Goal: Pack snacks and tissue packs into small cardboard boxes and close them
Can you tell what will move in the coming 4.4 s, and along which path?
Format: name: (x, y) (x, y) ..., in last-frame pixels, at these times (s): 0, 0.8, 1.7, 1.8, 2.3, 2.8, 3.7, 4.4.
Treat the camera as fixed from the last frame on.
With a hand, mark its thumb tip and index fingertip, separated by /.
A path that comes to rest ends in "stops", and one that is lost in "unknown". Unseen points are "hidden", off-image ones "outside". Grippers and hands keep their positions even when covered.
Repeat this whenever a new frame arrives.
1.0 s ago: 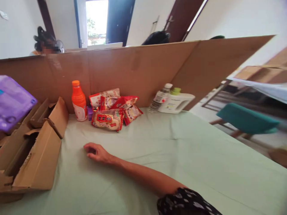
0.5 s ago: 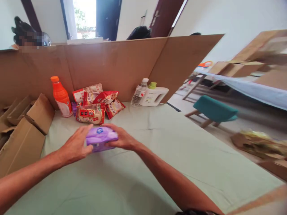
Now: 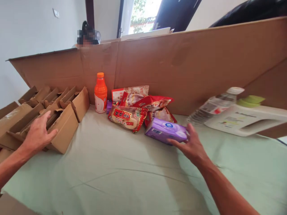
purple tissue pack: (167, 131) (164, 136) (169, 126) (164, 126) (149, 133) (115, 157) (125, 160) hidden
small brown cardboard box: (55, 128) (121, 184) (127, 154) (126, 155) (125, 164) (126, 156) stops
left hand: (58, 128)/(54, 113) (80, 192)/(96, 194) (105, 160)/(113, 164) (104, 163)/(109, 166) (101, 165)/(104, 170) (98, 166)/(100, 172) (100, 166)/(105, 159) (100, 152)/(104, 141)
right hand: (167, 137)/(182, 124) (155, 184)/(146, 164) (166, 128)/(167, 115) (166, 131)/(166, 117) (150, 152)/(155, 124) (124, 163)/(121, 153) (154, 163)/(145, 157) (153, 172)/(140, 151)

